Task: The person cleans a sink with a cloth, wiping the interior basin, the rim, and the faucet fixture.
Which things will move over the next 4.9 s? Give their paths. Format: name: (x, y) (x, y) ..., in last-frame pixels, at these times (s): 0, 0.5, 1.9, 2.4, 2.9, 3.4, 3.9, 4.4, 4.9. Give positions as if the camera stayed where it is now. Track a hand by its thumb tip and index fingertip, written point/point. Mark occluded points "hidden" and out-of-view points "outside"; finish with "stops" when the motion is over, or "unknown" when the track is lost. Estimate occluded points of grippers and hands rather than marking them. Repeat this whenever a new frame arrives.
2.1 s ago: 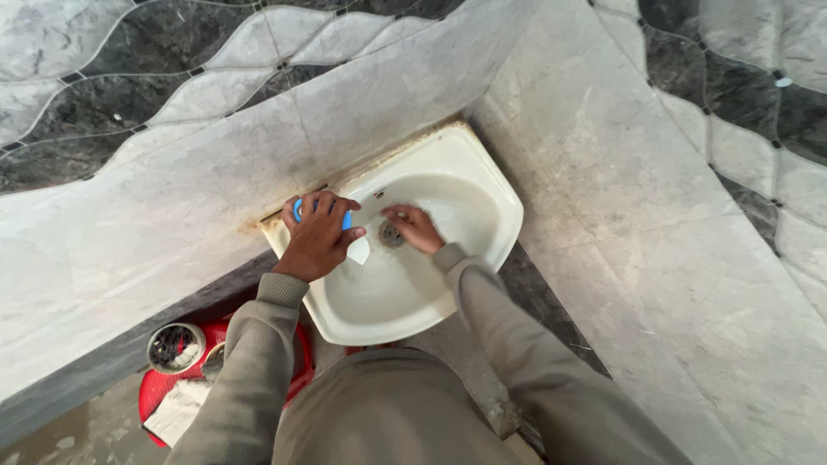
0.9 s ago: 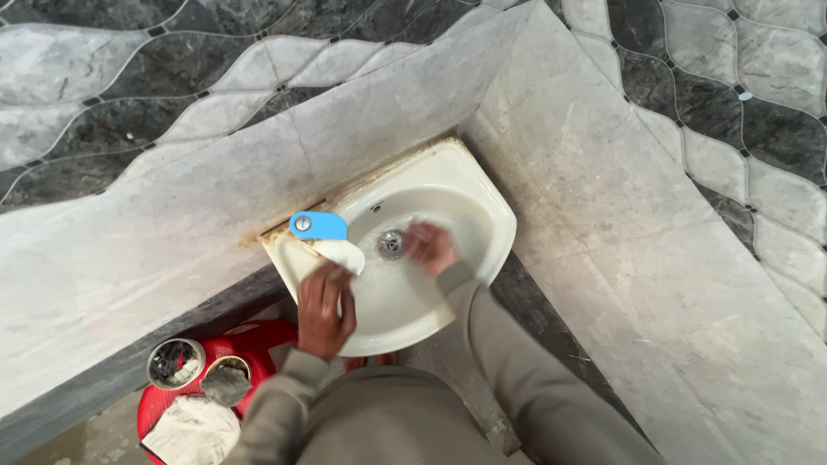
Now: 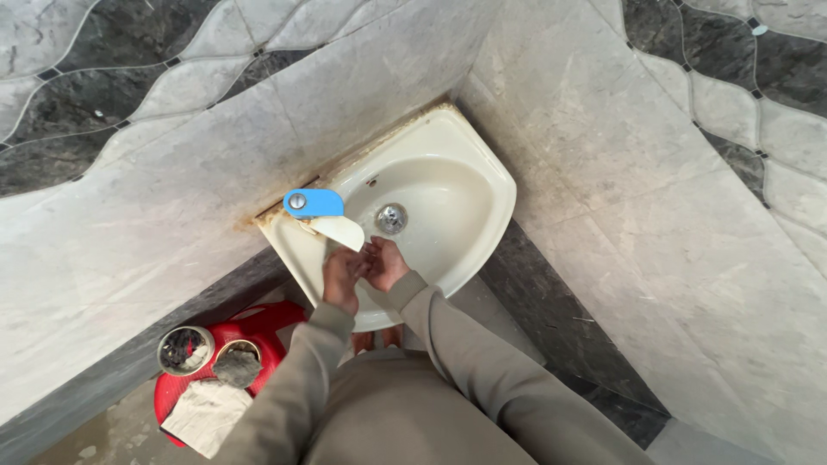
left hand: (342, 249)/(350, 246) (367, 260)/(366, 241) (370, 291)/(365, 290) (366, 290)/(363, 285) stops
right hand: (372, 236)/(358, 238) (393, 208)/(377, 208) (407, 283)/(408, 271) (395, 282)/(401, 272) (398, 282)/(402, 276) (399, 282)/(402, 277) (400, 283)/(403, 278) (399, 285)/(402, 285) (396, 279)/(400, 277)

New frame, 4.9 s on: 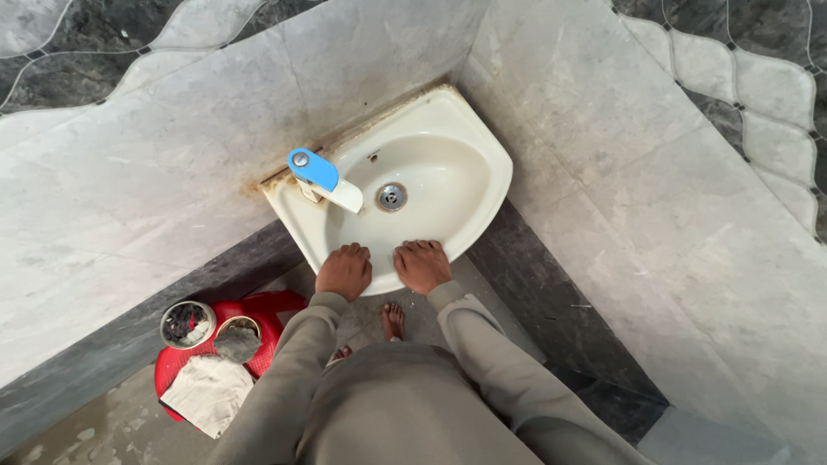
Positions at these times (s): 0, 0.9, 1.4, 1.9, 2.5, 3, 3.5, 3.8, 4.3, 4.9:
white cleaning cloth: (208, 394) (208, 394) (208, 394) (208, 394) (142, 401) (148, 389) (324, 328) (413, 329) (460, 289) (509, 241)
left hand: (366, 262)/(364, 259) (327, 299)/(316, 268) (236, 373)/(213, 356) (232, 388)/(215, 384) (198, 395)/(191, 394) (202, 377)/(201, 369) (381, 357)/(380, 340) (425, 331)/(426, 287) (432, 250)/(448, 235) (494, 228)/(481, 203)
right hand: (398, 254)/(402, 254) (361, 270)/(363, 249) (246, 347)/(236, 328) (230, 363)/(216, 350) (247, 351)/(236, 343) (271, 361)/(269, 358) (365, 342)/(357, 314) (412, 328)/(408, 292) (441, 301)/(457, 259) (487, 251)/(470, 229)

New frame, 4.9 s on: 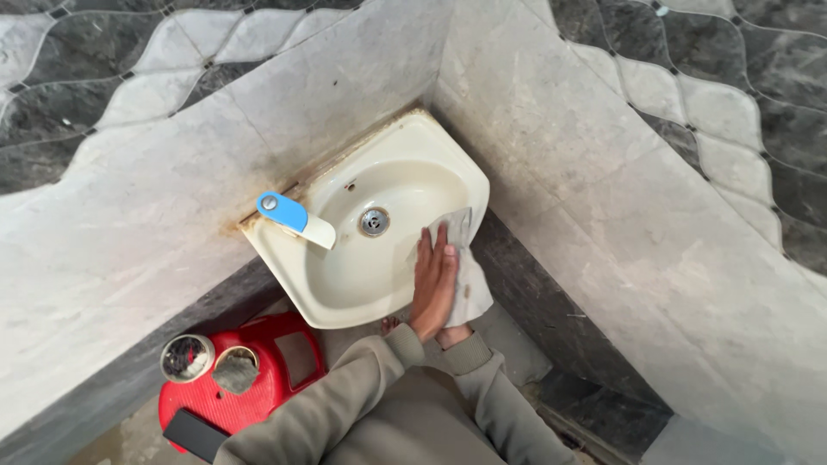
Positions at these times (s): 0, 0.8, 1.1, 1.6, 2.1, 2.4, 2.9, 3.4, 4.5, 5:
white cleaning cloth: (463, 269) (473, 195) (465, 186) (436, 265) (472, 206) (471, 207) (405, 293) (468, 232) (375, 313) (373, 307)
left hand: (451, 254)/(443, 226) (341, 287)/(349, 282) (334, 285)/(341, 280) (333, 277)/(338, 269) (333, 279)/(338, 274) (332, 281)/(336, 277) (332, 280)/(336, 274) (337, 284)/(338, 277) (330, 285)/(334, 275) (292, 303)/(297, 286)
right hand: (456, 271)/(441, 249) (459, 189)/(492, 165) (461, 191)/(492, 162) (424, 269)/(470, 255) (468, 200)/(501, 187) (466, 209)/(494, 187) (375, 313)/(377, 296) (465, 234)/(456, 224) (333, 351)/(340, 314) (396, 289)/(383, 288)

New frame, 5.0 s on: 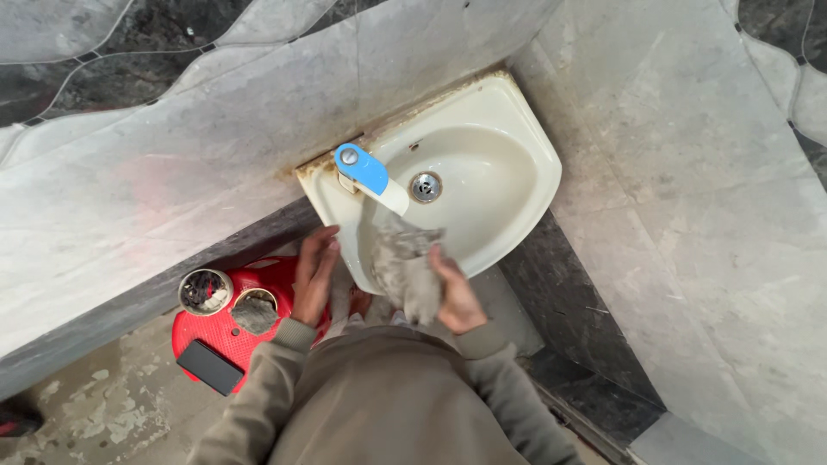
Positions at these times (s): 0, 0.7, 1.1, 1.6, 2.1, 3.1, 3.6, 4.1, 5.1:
white cleaning cloth: (406, 266) (442, 276) (472, 251) (337, 172) (324, 146) (409, 140) (351, 167) (429, 198) (424, 164)
left hand: (331, 247)/(336, 230) (414, 253)/(404, 236) (377, 264)/(381, 252) (306, 195)/(302, 183) (300, 195)/(300, 180) (371, 205)/(353, 144) (333, 194)/(332, 166) (349, 136)/(357, 125) (361, 149)/(355, 123)
right hand: (437, 252)/(421, 249) (459, 266)/(435, 245) (461, 254)/(466, 235) (309, 163)/(334, 138) (326, 116)/(336, 125) (442, 123)/(409, 123) (346, 198)/(327, 177) (432, 186)/(427, 190) (432, 151)/(418, 152)

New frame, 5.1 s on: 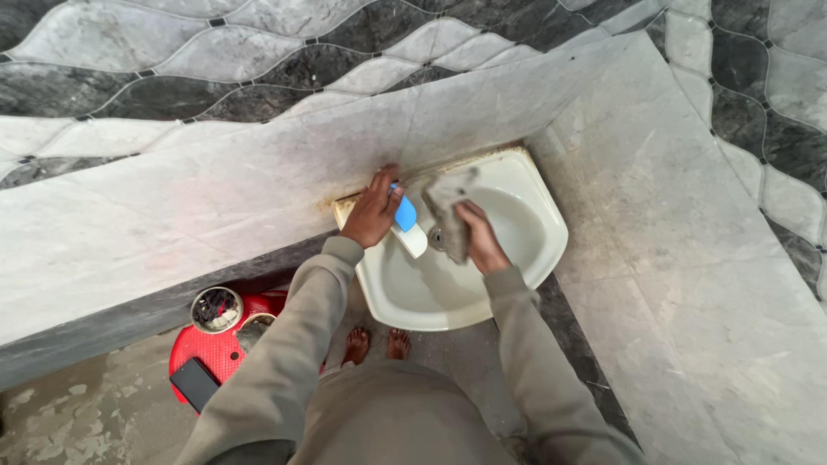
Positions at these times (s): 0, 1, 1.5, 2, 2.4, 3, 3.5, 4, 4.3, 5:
white cleaning cloth: (448, 213) (408, 268) (420, 253) (447, 311) (462, 314) (483, 317) (583, 294) (552, 240) (545, 238) (545, 238)
left hand: (399, 191)/(397, 169) (395, 189)/(392, 182) (396, 186)/(392, 182) (394, 253)/(398, 250) (438, 278)/(434, 274) (477, 264)/(471, 252) (415, 265)/(403, 271) (408, 267)/(398, 272) (408, 266)/(398, 269) (410, 261)/(401, 262)
right hand: (458, 203)/(445, 202) (414, 289)/(408, 256) (393, 259)/(387, 234) (489, 286)/(460, 267) (470, 286)/(456, 265) (481, 297)/(482, 279) (540, 284)/(565, 270) (525, 219)/(542, 193) (523, 223)/(542, 192) (543, 256)/(544, 258)

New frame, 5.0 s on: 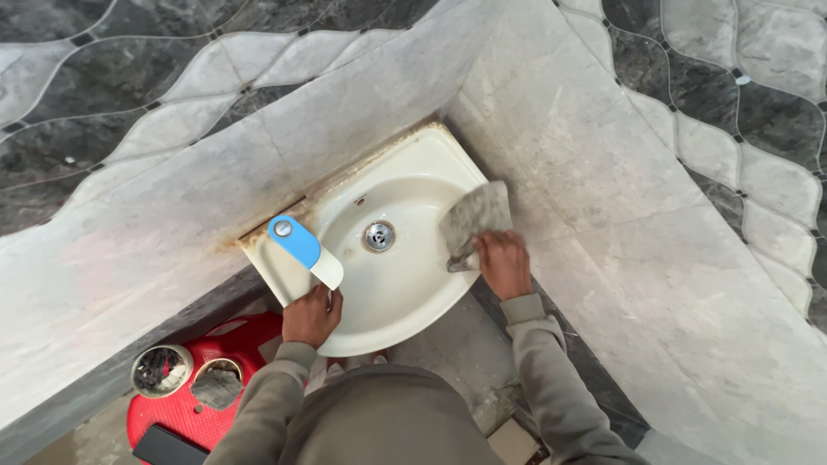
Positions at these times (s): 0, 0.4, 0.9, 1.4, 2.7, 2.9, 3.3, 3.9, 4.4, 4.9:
white cleaning cloth: (474, 223) (481, 225) (487, 194) (428, 173) (462, 208) (467, 216) (382, 319) (463, 257) (293, 325) (262, 267)
left hand: (337, 291)/(330, 293) (342, 295)/(336, 291) (345, 292)/(335, 296) (345, 293)/(336, 284) (344, 292)/(336, 294) (343, 292)/(337, 291) (339, 288)/(333, 284) (334, 289)/(330, 287) (233, 332)/(239, 323) (254, 333)/(252, 322)
right hand: (476, 244)/(479, 245) (459, 244)/(491, 206) (472, 190)/(475, 161) (408, 182)/(405, 154) (454, 216)/(438, 197) (465, 238)/(452, 221) (361, 340)/(363, 329) (449, 275)/(450, 249) (293, 351)/(266, 317) (264, 292)/(242, 256)

